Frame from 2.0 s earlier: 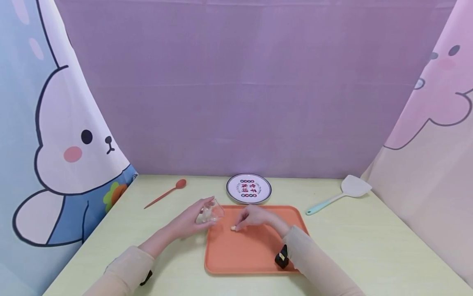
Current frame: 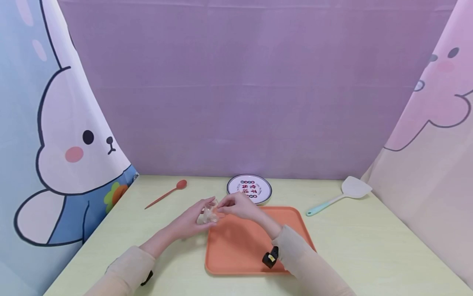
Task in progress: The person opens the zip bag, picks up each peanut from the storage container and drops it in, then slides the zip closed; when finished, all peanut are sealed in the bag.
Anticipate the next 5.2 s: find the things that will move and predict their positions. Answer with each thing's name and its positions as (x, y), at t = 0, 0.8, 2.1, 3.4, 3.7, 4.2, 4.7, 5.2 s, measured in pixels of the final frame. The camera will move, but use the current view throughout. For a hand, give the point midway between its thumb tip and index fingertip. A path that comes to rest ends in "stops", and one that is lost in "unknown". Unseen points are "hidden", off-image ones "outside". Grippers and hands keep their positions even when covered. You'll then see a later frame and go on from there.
clear zip bag with peanuts: (210, 213) (211, 213) (239, 200) (248, 203) (246, 204) stops
left hand: (214, 211) (214, 211) (223, 190) (235, 186) (238, 188) (240, 190) (240, 191) (235, 190)
right hand: (216, 211) (222, 219) (250, 186) (257, 185) (247, 183) (244, 191) (246, 191) (256, 193)

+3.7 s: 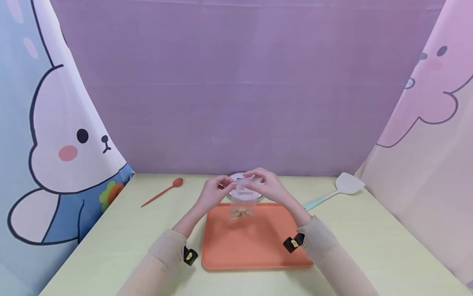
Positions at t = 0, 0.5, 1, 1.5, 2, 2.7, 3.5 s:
clear zip bag with peanuts: (242, 201) (243, 203) (245, 204) (243, 204) (240, 203) (199, 210) (185, 221)
left hand: (234, 185) (235, 187) (235, 188) (231, 187) (225, 186) (187, 189) (175, 198)
right hand: (242, 181) (239, 188) (241, 188) (251, 190) (255, 188) (214, 193) (215, 194)

